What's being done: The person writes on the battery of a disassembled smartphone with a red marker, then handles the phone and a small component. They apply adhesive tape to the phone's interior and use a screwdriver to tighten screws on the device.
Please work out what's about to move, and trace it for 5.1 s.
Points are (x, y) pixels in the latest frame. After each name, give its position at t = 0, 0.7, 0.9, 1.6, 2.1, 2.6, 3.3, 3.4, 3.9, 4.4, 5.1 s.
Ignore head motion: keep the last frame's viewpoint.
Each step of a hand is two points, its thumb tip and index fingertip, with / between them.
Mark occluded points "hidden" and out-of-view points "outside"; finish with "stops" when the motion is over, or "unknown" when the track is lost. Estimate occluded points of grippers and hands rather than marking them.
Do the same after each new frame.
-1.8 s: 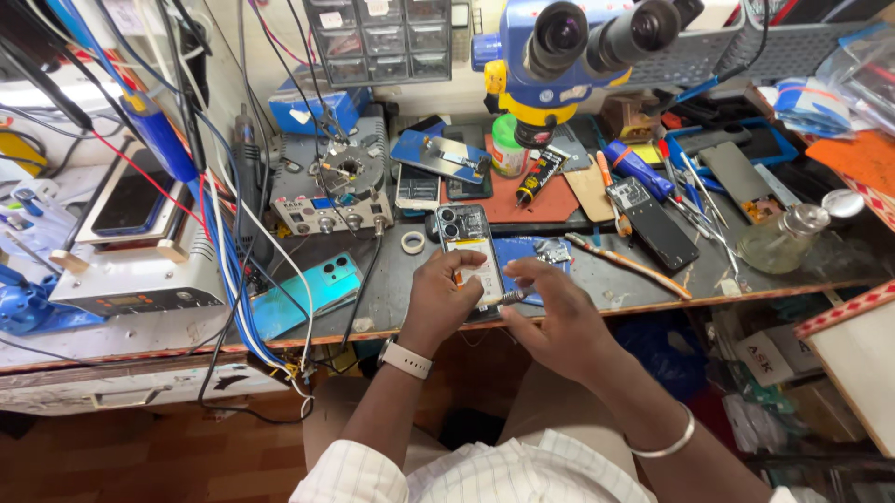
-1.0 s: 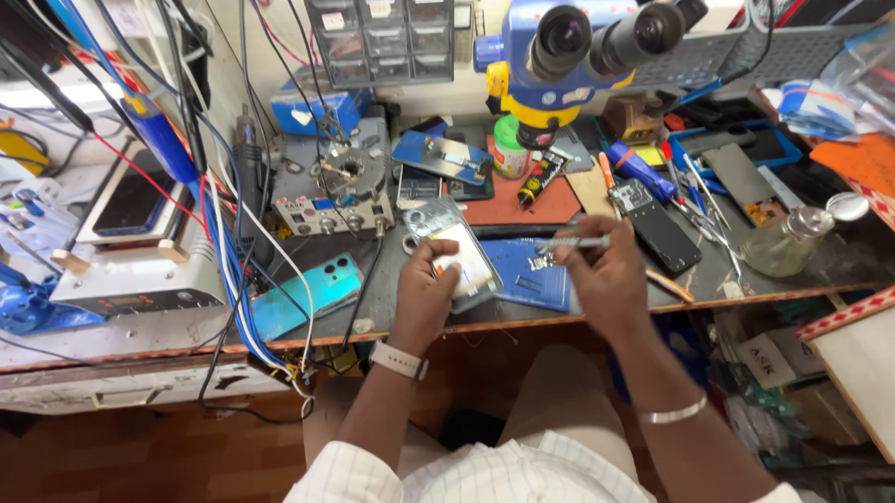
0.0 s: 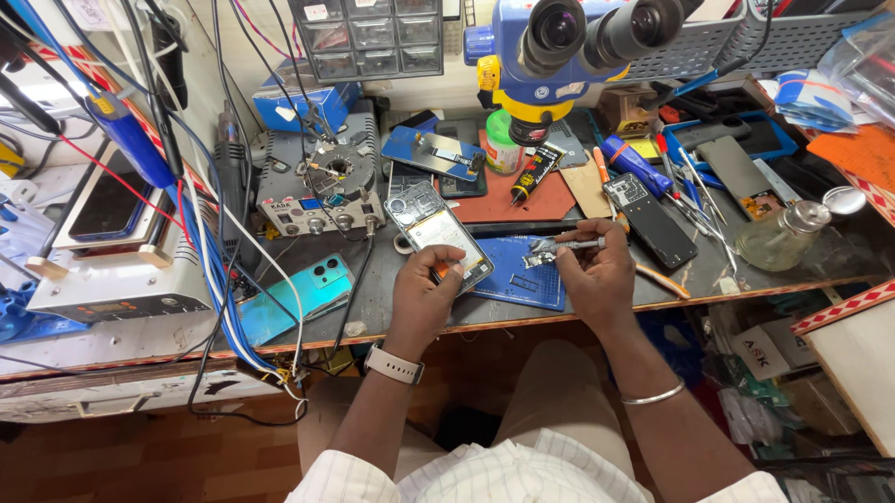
opened smartphone with exposed white battery: (439, 239) (449, 237) (449, 237) (449, 237) (448, 238) (450, 239) (464, 243) stops
silver precision screwdriver: (571, 245) (536, 272) (534, 272) (535, 271) (534, 273) (533, 272) (537, 269) (537, 269) (537, 269) (536, 270) (546, 271)
left hand: (460, 267)/(462, 256) (465, 274)/(469, 259) (465, 274)/(469, 259) (466, 273)/(469, 259) (465, 273)/(468, 259) (466, 273)/(470, 262) (484, 284)/(481, 273) (483, 283)/(479, 274) (483, 285)/(478, 274) (483, 285)/(480, 276) (481, 285)/(479, 268)
right hand: (562, 250)/(580, 226) (527, 282)/(537, 260) (525, 282)/(535, 260) (525, 281)/(536, 259) (525, 283)/(537, 261) (524, 282)/(533, 263) (529, 280)/(541, 257) (529, 280)/(542, 257) (530, 280)/(542, 256) (528, 279)/(541, 258) (534, 280)/(548, 258)

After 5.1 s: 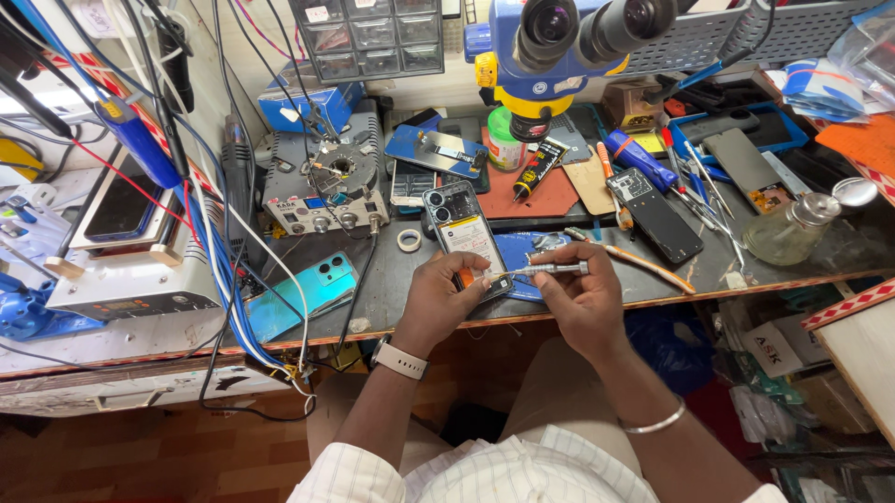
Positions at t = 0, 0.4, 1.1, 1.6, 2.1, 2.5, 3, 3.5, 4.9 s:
opened smartphone with exposed white battery: (467, 240) (467, 241) (464, 241) (452, 236) (453, 234) (451, 233) (443, 233) (444, 234) (468, 240)
silver precision screwdriver: (551, 268) (539, 287) (523, 285) (527, 281) (525, 274) (515, 265) (561, 244) (563, 267) (540, 259)
left hand: (486, 283)/(484, 266) (484, 281)/(483, 264) (475, 278)/(482, 260) (463, 274)/(471, 256) (464, 272)/(472, 255) (465, 272)/(471, 254) (458, 270)/(465, 252) (457, 270)/(463, 254) (489, 282)/(485, 271)
right hand: (539, 277)/(553, 255) (530, 294)/(543, 273) (507, 296)/(517, 262) (505, 286)/(515, 249) (503, 283)/(517, 244) (504, 277)/(513, 243) (543, 257)/(558, 225) (555, 273)/(564, 245) (536, 263)/(546, 240)

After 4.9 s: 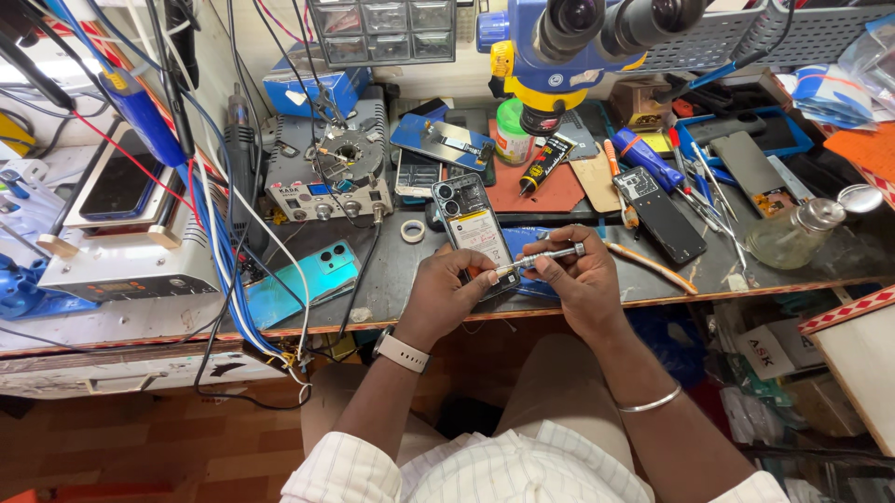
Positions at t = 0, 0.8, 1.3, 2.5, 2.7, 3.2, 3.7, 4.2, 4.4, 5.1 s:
opened smartphone with exposed white battery: (474, 235) (467, 228) (469, 228) (466, 227) (459, 225) (458, 225) (459, 225) (454, 226) (456, 230) (471, 236)
silver precision screwdriver: (545, 256) (555, 268) (547, 267) (527, 272) (521, 267) (514, 265) (512, 264) (586, 228) (594, 240) (578, 247)
left hand: (494, 277)/(490, 266) (480, 276)/(487, 248) (479, 277)/(489, 249) (468, 272)/(483, 248) (466, 268)/(479, 244) (467, 267)/(480, 243) (466, 267)/(478, 243) (460, 264)/(470, 242) (457, 261)/(468, 246) (481, 269)/(484, 258)
right hand: (542, 260)/(552, 238) (541, 273)/(559, 249) (529, 270)/(547, 253) (512, 281)/(524, 247) (508, 279)/(517, 244) (501, 278)/(510, 242) (501, 276)/(510, 238) (563, 237)/(586, 207) (575, 238)/(595, 211) (566, 249)/(584, 223)

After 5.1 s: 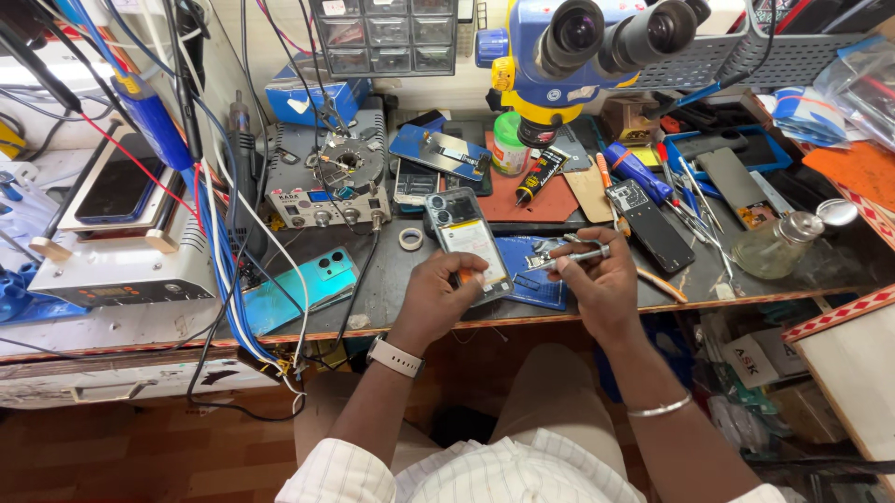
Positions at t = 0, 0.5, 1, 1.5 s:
silver precision screwdriver: (573, 258) (545, 265) (541, 268) (549, 270)
left hand: (478, 279)/(482, 268) (494, 289)/(490, 279) (489, 285)/(484, 279) (479, 284)/(490, 256)
right hand: (562, 260)/(578, 235) (536, 271)/(551, 243) (527, 278)/(547, 247) (533, 280)/(552, 249)

